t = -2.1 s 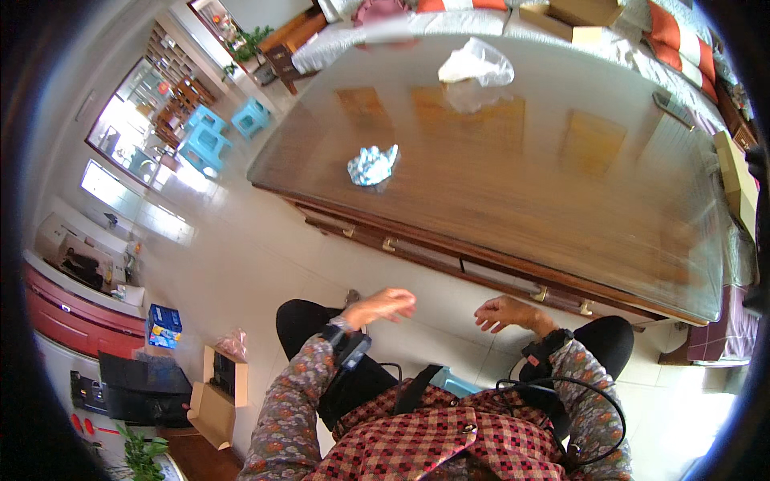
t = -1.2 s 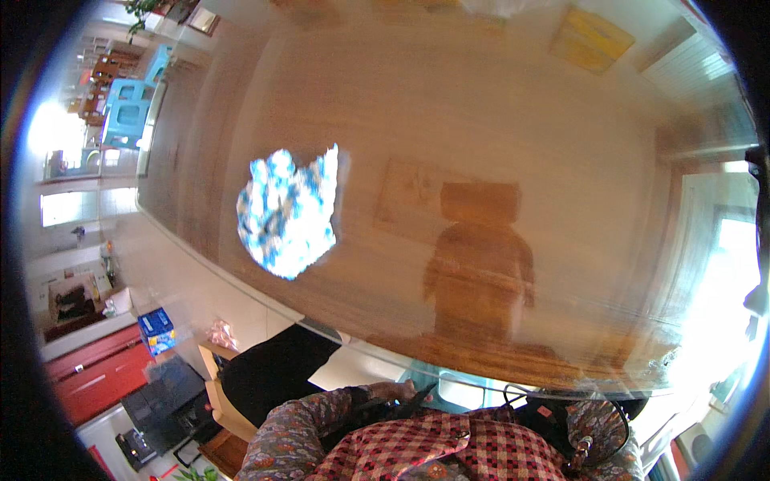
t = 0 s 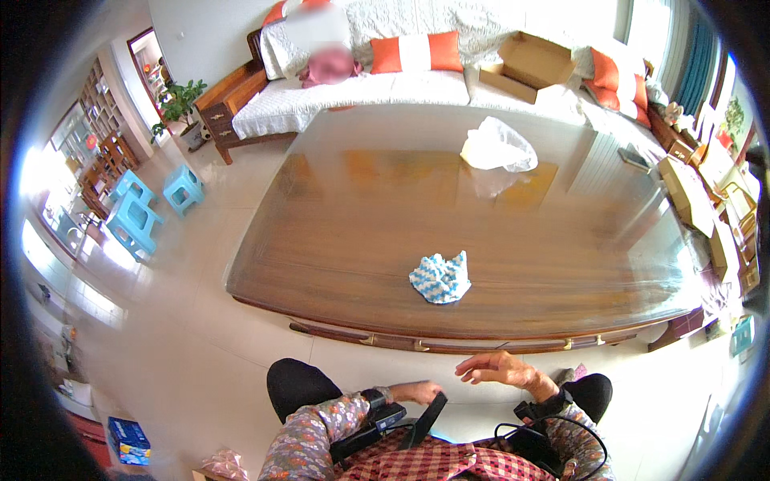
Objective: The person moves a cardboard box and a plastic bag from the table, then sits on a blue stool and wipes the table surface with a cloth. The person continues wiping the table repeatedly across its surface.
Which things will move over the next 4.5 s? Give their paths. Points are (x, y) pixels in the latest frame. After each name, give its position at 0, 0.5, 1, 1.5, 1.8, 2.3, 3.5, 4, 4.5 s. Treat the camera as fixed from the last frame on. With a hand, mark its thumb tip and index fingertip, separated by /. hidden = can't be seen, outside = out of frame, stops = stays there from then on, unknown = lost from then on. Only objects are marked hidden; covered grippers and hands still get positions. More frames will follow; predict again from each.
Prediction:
blue and white checkered cloth: (440, 278) (440, 278) (435, 262) (265, 248) (446, 217) (341, 190) (312, 183) (365, 196) (443, 157)
blue plastic stool: (440, 439) (429, 431) (419, 424) stops
left hand: (436, 405)/(445, 401) (417, 323)/(423, 313) (440, 273)/(439, 252) (289, 239)/(281, 238) (456, 233)/(455, 216) (345, 198)/(343, 198) (318, 195)/(317, 195) (364, 213)/(365, 205) (446, 165)/(442, 155)
right hand: (472, 376)/(458, 371) (496, 327)/(480, 318) (515, 276)/(503, 268) (507, 281)/(495, 274) (512, 273)/(499, 265) (516, 267)/(503, 260) (513, 277)/(495, 269) (516, 276)/(496, 269) (521, 284)/(499, 278)

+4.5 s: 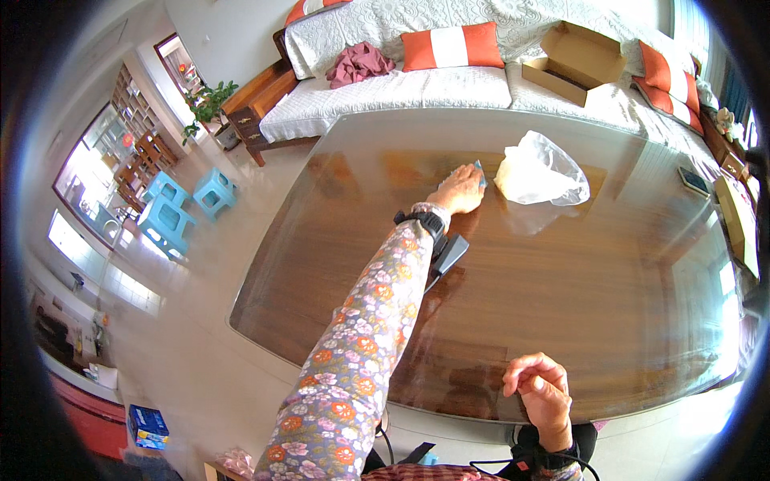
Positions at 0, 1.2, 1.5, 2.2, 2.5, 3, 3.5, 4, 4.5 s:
blue and white checkered cloth: (475, 177) (249, 287) (373, 312) (254, 297) (342, 318) (442, 357) (248, 324) (380, 351) (425, 363)
left hand: (479, 187)/(476, 174) (263, 294)/(252, 280) (381, 335)/(371, 307) (265, 304)/(256, 289) (352, 337)/(343, 313) (440, 379)/(444, 354) (243, 312)/(251, 308) (344, 334)/(371, 324) (391, 336)/(398, 317)
right hand: (539, 382)/(516, 363) (518, 379)/(500, 364) (518, 371)/(502, 359) (516, 364)/(500, 353) (512, 366)/(497, 354) (538, 361)/(522, 349) (531, 360)/(515, 348) (484, 386)/(472, 357) (471, 376)/(466, 368)

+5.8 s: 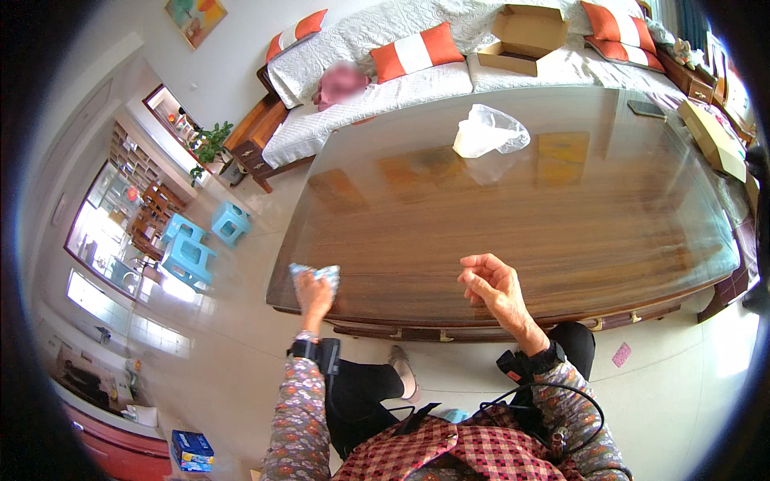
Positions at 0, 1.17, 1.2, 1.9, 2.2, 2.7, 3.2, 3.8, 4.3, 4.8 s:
blue and white checkered cloth: (315, 279) (294, 275) (302, 270) (442, 222) (306, 255) (416, 205) (514, 217) (446, 218) (450, 204) (455, 188)
translucent white plastic bag: (490, 132) (490, 132) (490, 132) (490, 132) (490, 132) (490, 132) (490, 132) (490, 132) (495, 131) (518, 107)
left hand: (325, 275)/(312, 271) (299, 273)/(287, 270) (310, 268)/(298, 264) (447, 231)/(444, 221) (311, 255)/(304, 250) (417, 213)/(409, 201) (493, 248)/(496, 218) (434, 227)/(428, 208) (492, 158)/(482, 126) (513, 115)/(512, 110)
right hand: (468, 273)/(464, 264) (504, 254)/(499, 250) (504, 254)/(499, 250) (521, 246)/(517, 240) (514, 249)/(509, 244) (504, 253)/(499, 247) (517, 248)/(512, 242) (514, 253)/(510, 250) (523, 250)/(516, 248) (535, 248)/(530, 243)

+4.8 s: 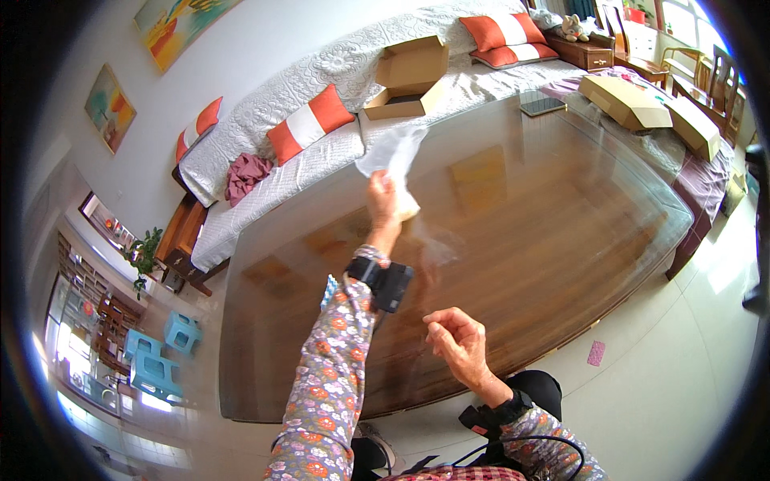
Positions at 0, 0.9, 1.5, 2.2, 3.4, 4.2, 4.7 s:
blue and white checkered cloth: (330, 291) (342, 309) (411, 224) (300, 255) (291, 248) (346, 197) (245, 311)
translucent white plastic bag: (393, 166) (499, 192) stops
left hand: (391, 177)/(389, 171) (353, 321)/(337, 297) (423, 236)/(411, 221) (318, 253)/(311, 255) (306, 248)/(300, 253) (360, 207)/(356, 205) (262, 311)/(256, 310)
right hand: (432, 324)/(427, 320) (449, 314)/(445, 313) (433, 319)/(428, 319) (439, 332)/(434, 331) (435, 344)/(430, 343) (441, 343)/(436, 343) (432, 338)/(429, 340)

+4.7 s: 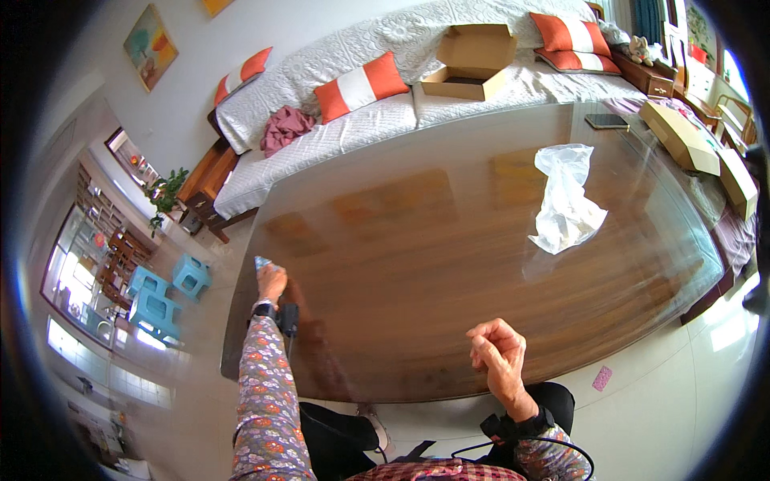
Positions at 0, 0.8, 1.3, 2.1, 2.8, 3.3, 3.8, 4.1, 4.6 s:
blue and white checkered cloth: (265, 267) (328, 266) (256, 335) (293, 340) (424, 351) (296, 361) (229, 374) (239, 375) (272, 386)
left hand: (282, 270)/(276, 267) (344, 290)/(335, 273) (275, 347)/(262, 335) (310, 362)/(298, 343) (429, 391)/(424, 362) (301, 386)/(300, 369) (227, 368)/(224, 363) (234, 364)/(233, 365) (263, 372)/(258, 376)
right hand: (476, 336)/(471, 337) (497, 305)/(493, 306) (467, 321)/(465, 322) (473, 318)/(469, 320) (466, 320)/(462, 321) (472, 318)/(467, 319) (471, 317)/(466, 320) (468, 319)/(463, 322) (463, 322)/(459, 325)

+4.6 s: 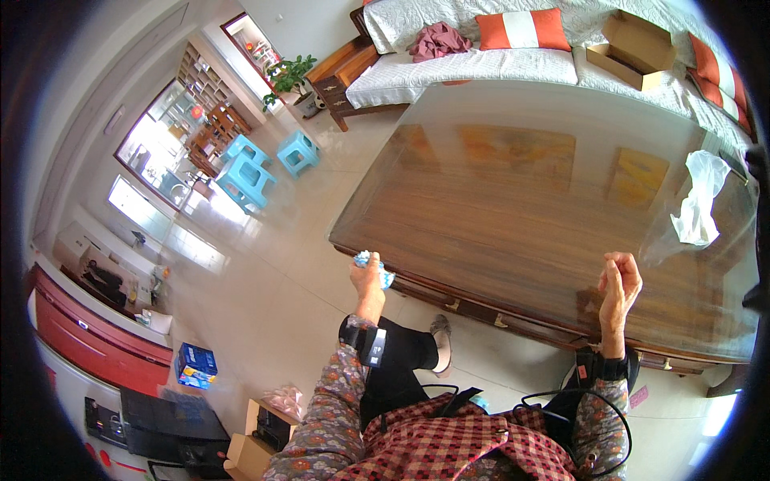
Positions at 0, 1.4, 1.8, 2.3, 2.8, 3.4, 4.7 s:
blue and white checkered cloth: (374, 268) (317, 245) (383, 205) (457, 229) (431, 233) (477, 227) (484, 217)
left hand: (372, 251)/(363, 254) (318, 225)/(317, 233) (399, 214)/(389, 201) (458, 257)/(462, 232) (441, 255)/(436, 230) (483, 254)/(482, 227) (493, 242)/(491, 214)
right hand: (612, 258)/(607, 260) (589, 277)/(587, 276) (585, 277)/(584, 277) (593, 272)/(590, 272) (596, 262)/(592, 261) (606, 257)/(604, 256) (673, 283)/(658, 278)

